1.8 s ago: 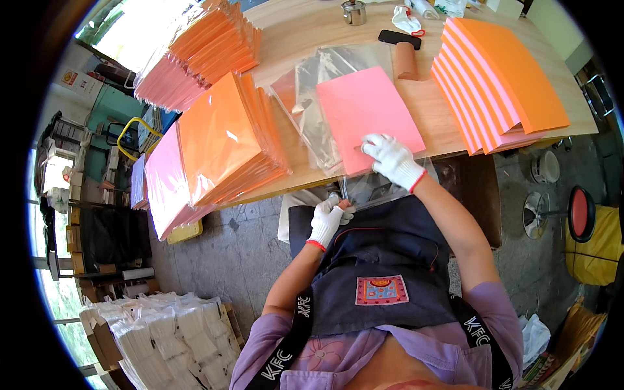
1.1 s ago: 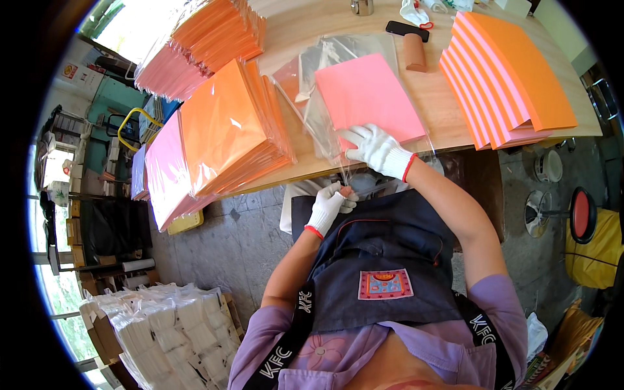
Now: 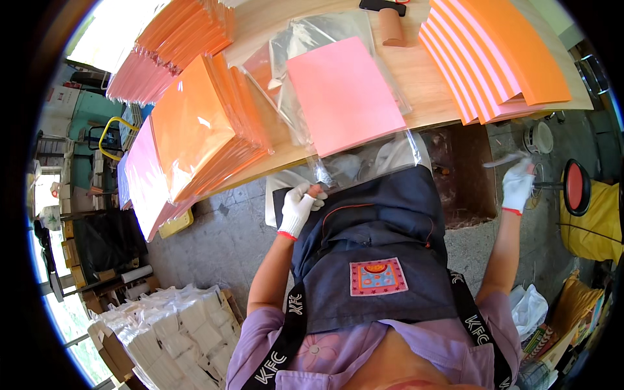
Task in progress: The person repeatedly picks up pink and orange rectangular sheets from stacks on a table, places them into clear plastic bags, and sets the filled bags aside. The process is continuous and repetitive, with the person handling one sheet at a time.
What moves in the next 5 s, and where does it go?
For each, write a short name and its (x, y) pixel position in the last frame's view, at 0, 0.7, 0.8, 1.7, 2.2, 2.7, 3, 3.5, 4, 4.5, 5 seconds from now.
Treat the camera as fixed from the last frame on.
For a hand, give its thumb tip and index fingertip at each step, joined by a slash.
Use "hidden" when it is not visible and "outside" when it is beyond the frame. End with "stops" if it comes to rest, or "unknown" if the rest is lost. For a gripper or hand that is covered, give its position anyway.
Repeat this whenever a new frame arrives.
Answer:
pink paper sheets: (345, 95) (346, 93) (348, 105) (354, 124) (212, 143) (134, 184) (142, 176) stops
clear plastic bag: (350, 107) (349, 102) (350, 111) (354, 124) (212, 143) (134, 184) (142, 176) stops
orange paper sheets: (515, 43) (515, 43) (515, 43) (515, 43) (515, 43) (515, 43) (515, 43) (515, 43) (512, 33) (483, 70) (389, 144)
left hand: (315, 185)/(320, 191) (323, 178)/(324, 168) (321, 185)/(321, 177) (330, 165)/(323, 157) (170, 210)/(174, 186) (126, 222)/(127, 215) (148, 220)/(144, 212) (126, 228)/(111, 229) (327, 147)/(323, 127) (313, 121)/(310, 113) (303, 130)/(301, 119)
right hand: (529, 161)/(529, 160) (404, 143)/(408, 139) (409, 155)/(412, 152) (411, 141)/(406, 136) (353, 148)/(329, 130) (326, 179)/(317, 168) (335, 178)/(327, 172) (505, 114)/(493, 120) (574, 80)/(554, 74) (553, 115)/(544, 100) (453, 141)/(438, 141)

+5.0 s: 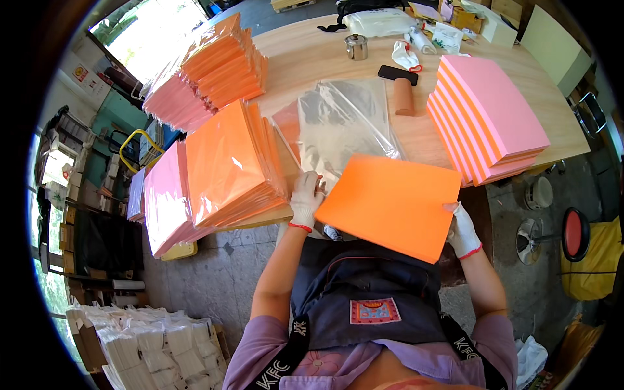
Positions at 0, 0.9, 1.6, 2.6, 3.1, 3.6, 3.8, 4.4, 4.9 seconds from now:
orange paper sheets: (392, 205) (387, 190) (380, 196) (366, 152) (369, 152) (362, 159) (366, 155) (369, 183) (366, 183)
clear plastic bag: (343, 125) (343, 123) (353, 139) (369, 164) (372, 163) (366, 170) (369, 167) (369, 183) (366, 183)
left hand: (318, 187)/(318, 177) (334, 196)/(338, 179) (359, 232)/(369, 228) (338, 228)/(341, 233) (335, 231)/(339, 236) (324, 225)/(331, 218) (338, 227)/(353, 218) (325, 225)/(329, 233) (329, 220)/(330, 218)
right hand: (448, 202)/(435, 202) (429, 216)/(420, 210) (403, 236)/(398, 232) (373, 199)/(370, 183) (345, 242)/(349, 235) (451, 250)/(453, 242) (424, 200)/(419, 187) (416, 212)/(419, 220) (418, 197)/(412, 197)

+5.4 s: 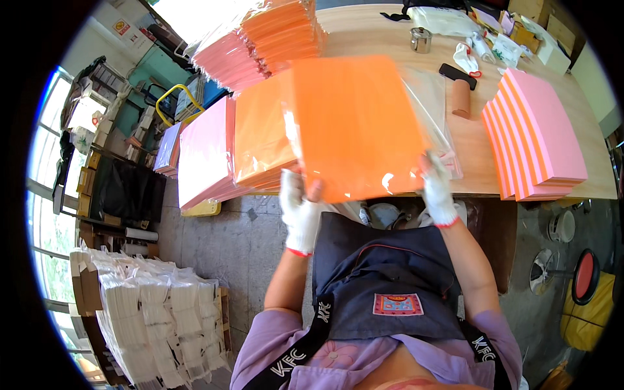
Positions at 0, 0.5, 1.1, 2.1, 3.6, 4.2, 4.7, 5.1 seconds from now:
orange paper sheets: (357, 127) (281, 113) stops
clear plastic bag: (357, 127) (281, 113) stops
pink paper sheets: (549, 125) (549, 125) (549, 125) (546, 119) (551, 123) (552, 125) (556, 147) (558, 153)
left hand: (319, 178)/(307, 165) (236, 167)/(227, 148) (365, 219)/(363, 204) (383, 233)/(387, 222) (393, 233)/(400, 224) (511, 167)/(524, 151) (538, 149)/(553, 147) (543, 153)/(550, 151)
right hand: (423, 161)/(418, 147) (334, 132)/(340, 125) (551, 173)/(565, 164) (555, 174)/(569, 168) (562, 172)/(568, 165) (557, 166)/(563, 158) (556, 174)/(558, 155) (561, 181)/(559, 153)

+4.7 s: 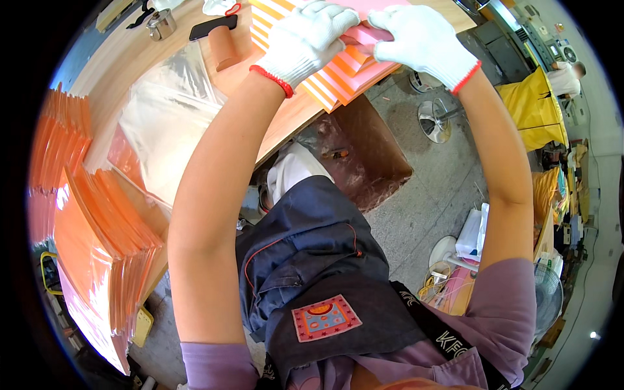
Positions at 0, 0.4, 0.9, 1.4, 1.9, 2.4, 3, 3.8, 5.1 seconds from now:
pink paper sheets: (363, 14) (370, 19) (372, 13) outside outside (278, 161) (257, 153) (258, 173) (210, 136)
clear plastic bag: (171, 132) (171, 132) (171, 132) (171, 132) (171, 132) (164, 119) (162, 123) (162, 131) (213, 141)
left hand: (334, 32)/(357, 15) (345, 33)/(355, 22) (336, 34)/(348, 14) (354, 20)/(344, 7) (231, 174)/(217, 158) (180, 189)/(174, 181) (176, 200)/(171, 187) (184, 213)/(176, 195) (257, 221)/(263, 218)
right hand: (380, 45)/(371, 21) (394, 47)/(372, 18) (392, 44)/(384, 19) (434, 14)/(417, 22) (408, 2)/outside (352, 120)/(330, 114) (324, 133)/(314, 135) (327, 163)/(314, 166) (268, 182)/(255, 175)

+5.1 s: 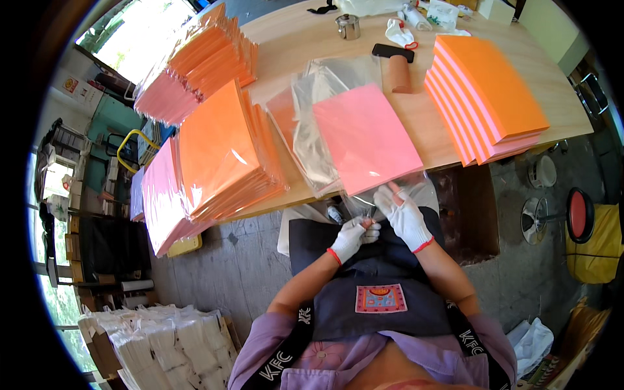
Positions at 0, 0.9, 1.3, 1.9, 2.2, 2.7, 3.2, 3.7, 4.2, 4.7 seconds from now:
pink paper sheets: (367, 137) (359, 139) (359, 141) (359, 142) (358, 143) (361, 144) (363, 164) (363, 156) (191, 180) (164, 194)
clear plastic bag: (369, 142) (362, 151) (362, 152) (362, 154) (365, 156) (365, 152) (364, 164) (363, 156) (184, 185) (163, 195)
left hand: (367, 221)/(372, 222) (341, 221)/(347, 227) (337, 224)/(343, 229) (333, 226)/(335, 231) (328, 213)/(339, 201) (334, 223)/(337, 213) (321, 208)/(325, 207) (343, 193)/(334, 183) (171, 242)/(169, 221) (147, 238)/(152, 231)
right hand: (395, 195)/(388, 185) (355, 185)/(340, 179) (352, 224)/(353, 220) (513, 201)/(514, 206) (451, 220)/(454, 204) (412, 196)/(411, 189) (413, 185)/(414, 192) (420, 165)/(415, 162) (297, 180)/(291, 164) (307, 220)/(302, 216)

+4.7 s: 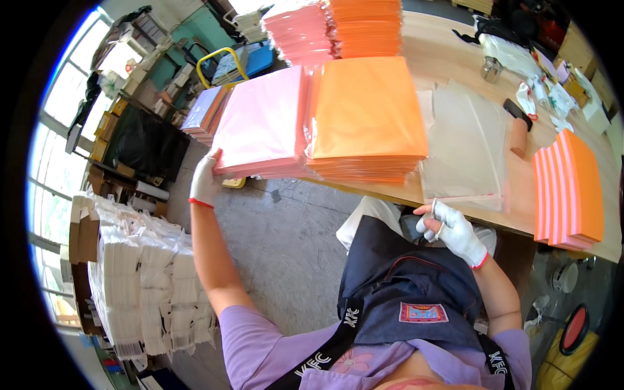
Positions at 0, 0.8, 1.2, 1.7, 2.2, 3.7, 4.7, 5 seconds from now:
pink paper sheets: (261, 119) (285, 123) stops
clear plastic bag: (261, 119) (285, 123) stops
orange paper sheets: (586, 183) (585, 183) (588, 197) (589, 195) (588, 192) (583, 176) (585, 178) (555, 197)
left hand: (213, 154)/(221, 150) (424, 244)/(432, 238) (443, 262)/(454, 256) (440, 262)/(449, 254) (443, 262)/(451, 256) (561, 227)/(561, 226) (484, 221)/(487, 202) (427, 185)/(429, 178)
right hand: (424, 222)/(416, 217) (577, 229)/(589, 224) (582, 228)/(590, 224) (588, 226)/(596, 230) (589, 224)/(596, 231) (584, 229)/(590, 221) (598, 213)/(596, 208) (580, 243)/(580, 231)

